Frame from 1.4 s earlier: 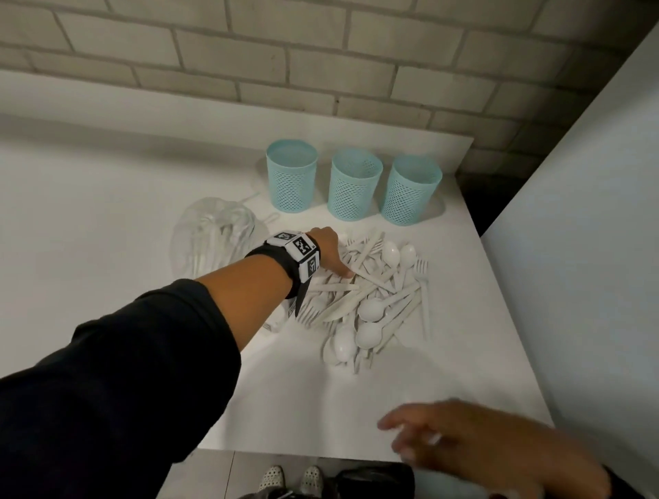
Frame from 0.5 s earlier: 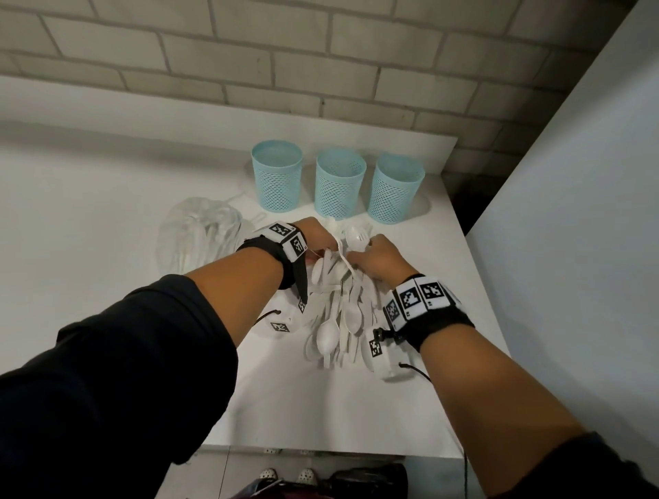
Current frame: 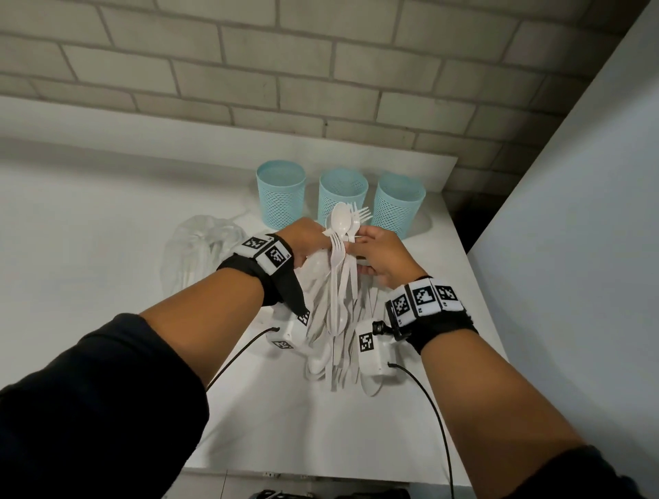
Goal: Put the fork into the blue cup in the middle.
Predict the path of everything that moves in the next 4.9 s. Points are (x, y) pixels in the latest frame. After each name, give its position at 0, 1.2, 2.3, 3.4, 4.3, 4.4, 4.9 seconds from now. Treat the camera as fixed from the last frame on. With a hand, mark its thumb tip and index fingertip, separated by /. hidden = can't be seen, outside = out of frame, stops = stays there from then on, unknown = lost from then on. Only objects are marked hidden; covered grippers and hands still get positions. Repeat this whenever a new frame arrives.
white plastic fork: (352, 235) (367, 172) (380, 158) (358, 151) (338, 169) stops
white plastic fork: (336, 270) (334, 165) (342, 172) (379, 143) hidden hidden hidden
white plastic knife: hidden (344, 202) (348, 198) (326, 176) (332, 179) (332, 179) (354, 179)
white plastic spoon: (341, 226) (334, 192) (336, 199) (318, 180) stops
white plastic spoon: hidden (326, 220) (322, 222) (314, 207) (317, 205) (318, 205) (312, 206)
white plastic spoon: hidden (322, 188) hidden (306, 186) (307, 197) (307, 198) (302, 201)
left hand: (343, 248)/(333, 250) (339, 197)/(341, 195) (337, 197)/(347, 202) (325, 193)/(329, 189) stops
right hand: (341, 246)/(342, 236) (361, 168)/(362, 170) (365, 153)/(365, 161) (363, 156)/(362, 142) (339, 129)/(341, 129) (325, 142)/(329, 144) (372, 143)/(375, 141)

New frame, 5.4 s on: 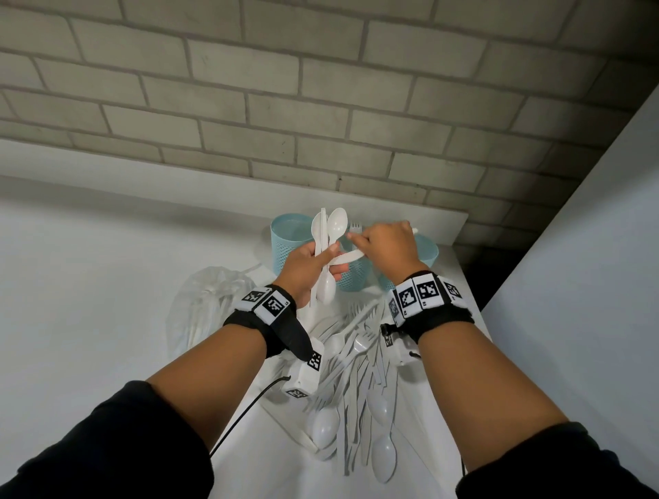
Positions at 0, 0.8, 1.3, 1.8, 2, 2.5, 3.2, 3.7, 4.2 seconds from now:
white plastic knife: (360, 253) (316, 209) hidden hidden hidden hidden (298, 229) stops
white plastic spoon: (333, 240) (276, 234) (292, 237) (344, 227) (379, 232) (362, 284) (382, 264) (359, 272) (352, 260)
white plastic spoon: (324, 258) (272, 253) (285, 253) (317, 253) (312, 252) (309, 239) (359, 257) (372, 263) (352, 268)
white plastic spoon: (316, 252) (262, 247) (275, 247) (304, 249) (298, 251) (293, 243) (314, 258) (310, 267) (329, 282)
left hand: (336, 244)/(340, 242) (274, 232)/(285, 229) (290, 227)/(300, 226) (327, 235)/(339, 236) (322, 238)/(333, 237) (315, 227)/(321, 217) (342, 271)/(344, 255) (316, 236)/(340, 266) (329, 241)/(340, 298)
right hand: (351, 229)/(367, 252) (311, 208)/(310, 200) (287, 191)/(295, 201) (348, 194)/(343, 206) (377, 189)/(372, 201) (323, 276)/(334, 274) (378, 242)/(371, 240) (364, 237)/(360, 235) (336, 244)/(337, 235)

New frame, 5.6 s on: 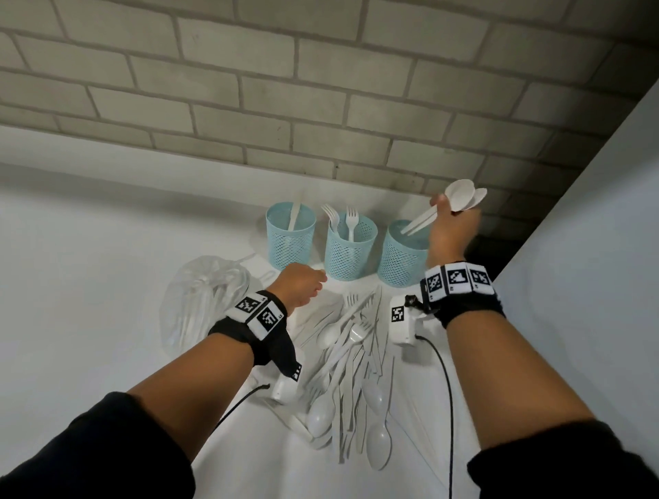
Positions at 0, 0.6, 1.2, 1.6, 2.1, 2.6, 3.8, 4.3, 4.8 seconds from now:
white plastic spoon: (438, 211) (403, 234) stops
white plastic spoon: (445, 212) (436, 229) (427, 245) stops
white plastic spoon: hidden hidden hidden hidden hidden hidden (372, 219) (405, 191) (434, 197)
white plastic spoon: hidden hidden hidden hidden hidden hidden (376, 271) (383, 248) (379, 223)
white plastic fork: hidden hidden hidden hidden hidden hidden (310, 239) (336, 220) (364, 224)
left hand: (324, 273)/(325, 280) (308, 333)/(277, 315) (281, 423)/(260, 339) (291, 403)/(273, 345) (340, 341)/(308, 327) (344, 347)/(312, 323) (317, 243)/(312, 268) (341, 225)/(338, 243) (364, 247)/(368, 243)
right hand: (438, 197)/(449, 198) (431, 214)/(431, 204) (387, 352)/(423, 365) (386, 438)/(398, 354) (363, 383)/(369, 385) (345, 352)/(354, 359) (374, 250)/(360, 261) (392, 218)/(375, 228) (390, 203)/(375, 200)

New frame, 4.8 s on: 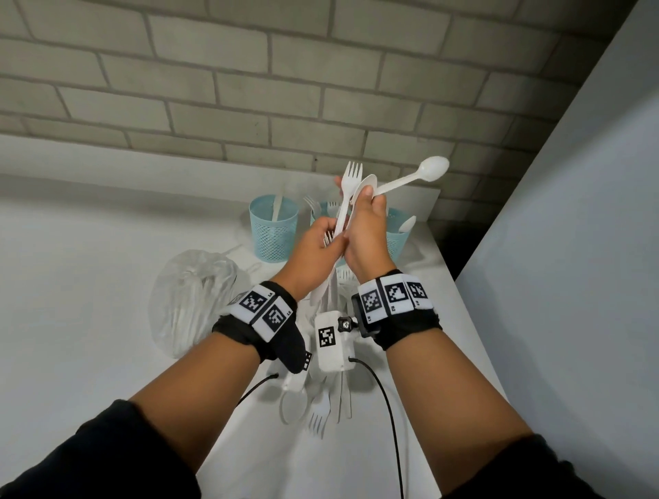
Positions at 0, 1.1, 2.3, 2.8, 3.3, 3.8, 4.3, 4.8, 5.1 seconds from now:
white plastic spoon: (407, 179) (380, 181) (373, 190) (371, 150) (434, 165) (409, 199) (357, 228) (382, 225) (415, 195)
white plastic spoon: (357, 206) (301, 191) (300, 178) (342, 187) (408, 162) (392, 209) (347, 225) (385, 215) (400, 203)
white plastic spoon: hidden (309, 228) (308, 216) (338, 230) (326, 226) (303, 216) (306, 214) (353, 224) (387, 212)
white plastic knife: hidden (322, 200) (317, 171) (331, 178) (347, 186) (319, 183) (325, 185) (332, 186) (323, 174)
white plastic fork: (344, 208) (294, 197) (293, 181) (333, 185) (317, 188) (283, 187) (273, 189) (311, 195) (314, 189)
pair of white plastic forks: hidden (321, 298) (322, 295) (324, 298) (325, 300) (320, 288) (318, 274) (322, 289) (315, 289)
left hand: (345, 229)/(348, 226) (309, 205)/(316, 210) (309, 194)/(317, 198) (343, 210)/(350, 200) (329, 204)/(337, 205) (300, 194)/(309, 198) (296, 194)/(303, 196) (332, 222)/(336, 218) (334, 227)/(337, 214)
right hand: (366, 186)/(353, 185) (374, 194)/(371, 183) (363, 176)/(348, 179) (348, 153)/(352, 167) (424, 153)/(416, 151) (394, 191)/(378, 195) (322, 244)/(325, 244) (365, 212)/(365, 219) (394, 196)/(394, 192)

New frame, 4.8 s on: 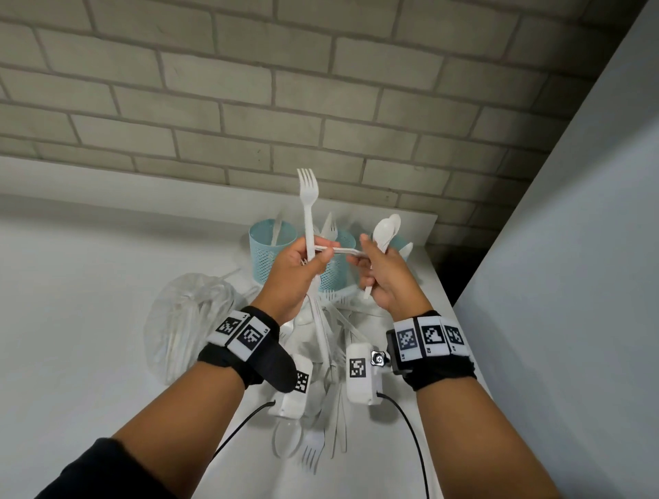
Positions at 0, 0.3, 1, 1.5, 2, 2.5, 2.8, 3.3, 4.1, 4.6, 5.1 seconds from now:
white plastic spoon: (379, 252) (411, 223) (403, 214) (399, 223) (396, 233) (392, 242) stops
white plastic spoon: (382, 243) (397, 231) (401, 219) hidden hidden hidden hidden hidden hidden hidden hidden
white plastic spoon: (350, 251) (384, 239) (406, 214) hidden hidden hidden hidden hidden hidden hidden hidden
white plastic knife: (324, 233) (319, 230) (319, 226) (318, 227) (322, 219) (313, 203) (255, 230) stops
white plastic fork: (309, 223) (312, 219) (295, 219) (292, 220) (275, 221) (247, 223) (237, 226) (211, 217) (277, 230) (322, 234) (360, 247)
white plastic fork: hidden hidden (324, 318) (328, 318) (317, 321) (297, 322) (291, 319) (298, 287) (345, 254) (339, 223) (364, 249)
pair of white plastic forks: (318, 317) (311, 318) (310, 311) (311, 312) (301, 311) (280, 311) (273, 309) (276, 294) (294, 320) (301, 320) (297, 315)
left hand: (329, 250)/(334, 246) (331, 255)/(335, 243) (316, 237)/(320, 230) (312, 229)/(316, 221) (295, 227)/(299, 219) (268, 228)/(270, 224) (249, 224)/(257, 222) (221, 213)/(239, 219) (276, 235)/(302, 250) (318, 248)/(336, 266) (286, 271)/(291, 238)
right hand: (362, 240)/(362, 246) (391, 223)/(391, 221) (384, 217)/(391, 216) (364, 187)/(367, 183) (336, 199)/(331, 201) (328, 189)/(332, 184) (292, 208)/(291, 203) (304, 292)/(304, 303) (345, 227)/(339, 227) (306, 219)/(325, 213) (344, 222)/(339, 231)

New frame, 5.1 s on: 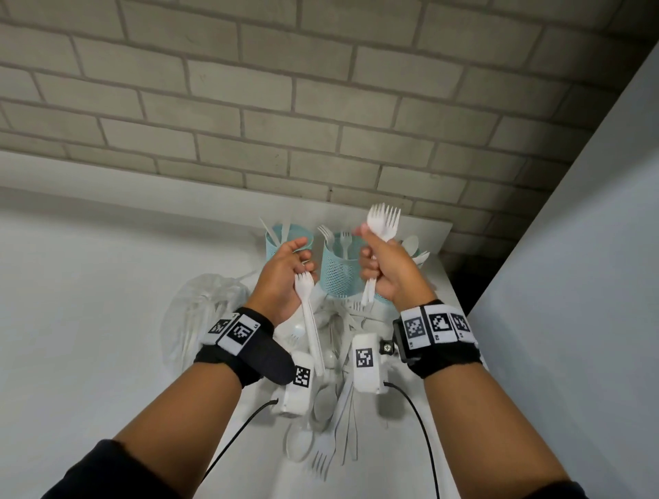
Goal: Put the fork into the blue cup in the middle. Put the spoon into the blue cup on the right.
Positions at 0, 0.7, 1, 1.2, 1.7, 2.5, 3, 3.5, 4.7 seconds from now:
pile of white plastic cutlery: (335, 379) (335, 379) (335, 379) (335, 379) (335, 379) (335, 379) (340, 370) (341, 368) (341, 358)
white plastic fork: (375, 253) (349, 298) (345, 295) (346, 277) (336, 275) (339, 245) stops
white plastic fork: (379, 255) (353, 298) (349, 292) (351, 275) (341, 274) (356, 245) stops
pair of white plastic forks: (311, 319) (327, 298) (328, 295) (340, 277) (329, 276) (332, 243) stops
left hand: (302, 275)/(308, 243) (321, 267)/(309, 251) (315, 266)/(305, 243) (318, 261)/(311, 254) (327, 301)/(342, 302) (324, 348)/(305, 329) (336, 452)/(308, 349) (330, 442)/(308, 388) (333, 399)/(316, 389)
right hand: (360, 228)/(356, 237) (318, 297)/(329, 300) (319, 289)/(316, 286) (334, 271)/(329, 273) (319, 270)/(319, 269) (342, 224)/(363, 208) (357, 323)/(362, 303) (363, 362)/(373, 352) (356, 343)/(356, 349)

